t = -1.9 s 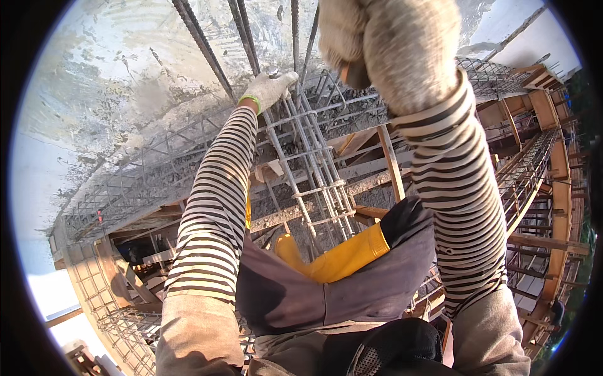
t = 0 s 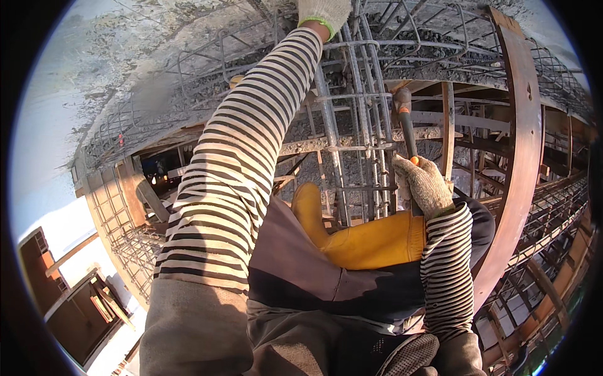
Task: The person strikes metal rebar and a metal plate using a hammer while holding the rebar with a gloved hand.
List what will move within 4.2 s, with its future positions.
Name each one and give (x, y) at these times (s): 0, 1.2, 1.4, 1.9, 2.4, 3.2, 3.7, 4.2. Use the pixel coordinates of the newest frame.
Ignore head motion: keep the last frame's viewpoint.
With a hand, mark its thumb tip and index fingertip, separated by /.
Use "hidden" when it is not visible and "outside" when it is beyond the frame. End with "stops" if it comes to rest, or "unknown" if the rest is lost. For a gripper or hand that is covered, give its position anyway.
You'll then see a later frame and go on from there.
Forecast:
hammer with orange and black handle: (408, 132) hidden (308, 4) hidden hidden outside hidden hidden
left hand: outside outside/(335, 7) outside/(316, 2) outside/(334, 8) outside/(346, 13) outside/(337, 4) stops

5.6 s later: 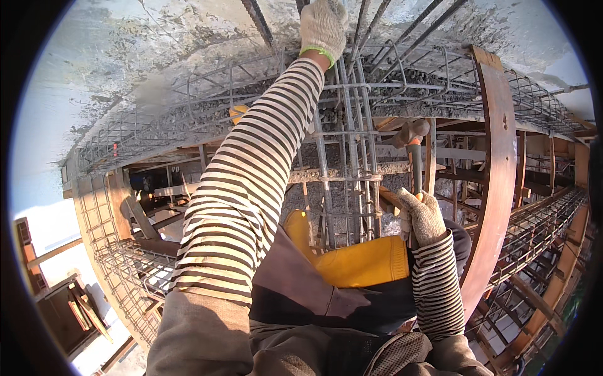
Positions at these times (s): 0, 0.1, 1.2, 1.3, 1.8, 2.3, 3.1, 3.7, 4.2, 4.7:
hammer with orange and black handle: (416, 164) (414, 164) (392, 176) (393, 175) (391, 172) (392, 180) (537, 137) (414, 39) (412, 63) (402, 26)
pointed rebar chisel: hidden hidden hidden hidden hidden hidden (337, 17) (349, 25) (348, 28) (348, 31)
right hand: (401, 192)/(404, 203) (401, 186)/(404, 199) (385, 199)/(390, 211) (385, 198)/(389, 209) (386, 196)/(388, 206) (385, 198)/(392, 209) (490, 197)/(484, 185) (432, 144)/(423, 125) (406, 118)/(411, 130) (386, 90)/(400, 102)

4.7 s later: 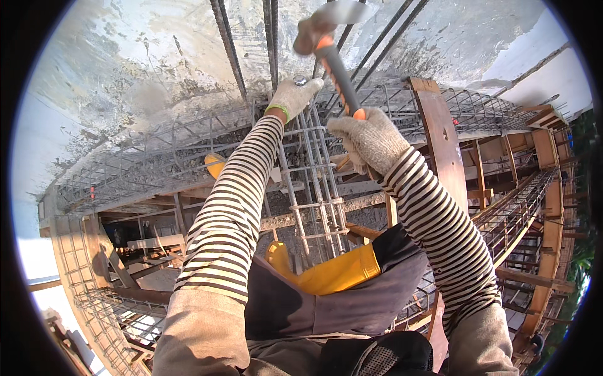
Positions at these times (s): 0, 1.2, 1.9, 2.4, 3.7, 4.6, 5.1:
hammer with orange and black handle: (339, 77) (344, 72) (332, 90) (334, 83) (356, 186) (356, 200) (353, 196)
pointed rebar chisel: (301, 82) (307, 81) (305, 81) (304, 81) (211, 151) (198, 195) hidden
left hand: (315, 86)/(302, 89) (324, 85)/(315, 87) (309, 83)/(291, 72) (319, 89)/(308, 90) (173, 141)/(170, 131) (142, 217)/(167, 219) (208, 86)/(216, 88)
right hand: (331, 126)/(343, 134) (338, 121)/(346, 130) (331, 132)/(340, 144) (332, 125)/(339, 130) (355, 205)/(355, 214) (357, 209)/(360, 220) (354, 210)/(357, 222)

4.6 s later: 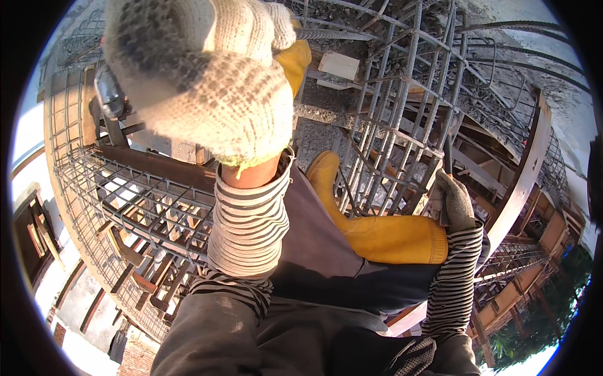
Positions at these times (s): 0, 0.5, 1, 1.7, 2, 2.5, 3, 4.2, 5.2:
hammer with orange and black handle: (445, 160) (444, 153) (443, 154) (507, 163) hidden hidden (511, 122) (482, 181) (478, 176)
pointed rebar chisel: (306, 34) hidden hidden outside outside outside outside hidden hidden
right hand: (440, 170)/(435, 183) (437, 170)/(431, 184) (438, 168)/(434, 187) (494, 188)/(486, 189) unknown

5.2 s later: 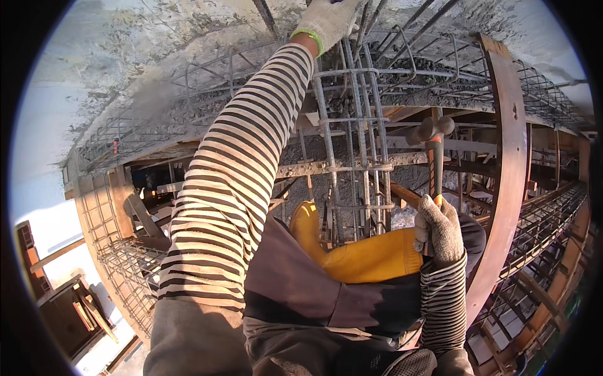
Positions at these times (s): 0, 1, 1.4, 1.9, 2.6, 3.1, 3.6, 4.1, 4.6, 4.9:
hammer with orange and black handle: (435, 169) hidden outside (420, 76) (443, 178) (445, 178) (445, 177) (441, 176) (440, 178) (461, 181)
pointed rebar chisel: hidden (339, 6) (344, 14) (314, 48) (297, 82) (333, 130) (319, 164) (320, 73) (328, 175) (327, 154)
left hand: (369, 2)/(369, 9) (355, 4)/(334, 14) (358, 7)/(342, 22) (343, 37)/(336, 48) (33, 144)/(88, 150) (221, 180)/(282, 172) (348, 132)/(340, 140) (294, 12)/(301, 28) (357, 140)/(347, 142) (355, 125)/(345, 129)
right hand: (430, 196)/(431, 207) outside/(459, 22) (425, 18)/(418, 72) (437, 108)/(421, 143) (438, 205)/(433, 221) (438, 203)/(433, 216) (437, 202)/(436, 214) (434, 203)/(431, 217) (433, 205)/(431, 217) (431, 220)/(434, 223)

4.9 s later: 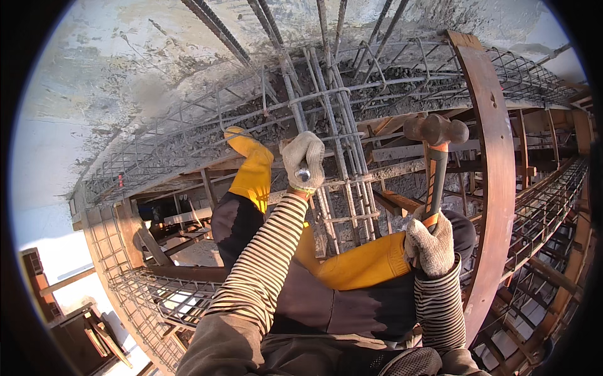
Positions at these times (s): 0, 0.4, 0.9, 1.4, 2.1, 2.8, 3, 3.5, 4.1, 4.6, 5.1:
hammer with orange and black handle: (434, 179) (406, 220) (360, 175) (375, 195) (367, 230) (392, 213) (399, 182) (413, 178) (401, 159) (421, 187) (425, 159)
pointed rebar chisel: (303, 174) (310, 170) (317, 165) (324, 160) (323, 162) (290, 171) (290, 175) (254, 155) (226, 176) (231, 207) (200, 317)
left hand: (324, 144)/(318, 149) (327, 136)/(314, 151) (337, 139)/(328, 140) (335, 137)/(328, 143) (333, 135)/(319, 143) (311, 144)/(311, 142) (298, 137)/(304, 141) (148, 196)/(185, 222) (90, 238)/(109, 259) (98, 317)/(129, 327) (154, 373)/(180, 373)
right hand: (408, 221)/(414, 223) (397, 243)/(408, 230) (396, 192)/(412, 165) (394, 209)/(411, 181) (389, 235)/(406, 208) (399, 235)/(425, 220) (406, 208)/(426, 194) (415, 195)/(425, 205) (398, 184)/(402, 192) (411, 178)/(410, 183) (410, 184)/(414, 190)

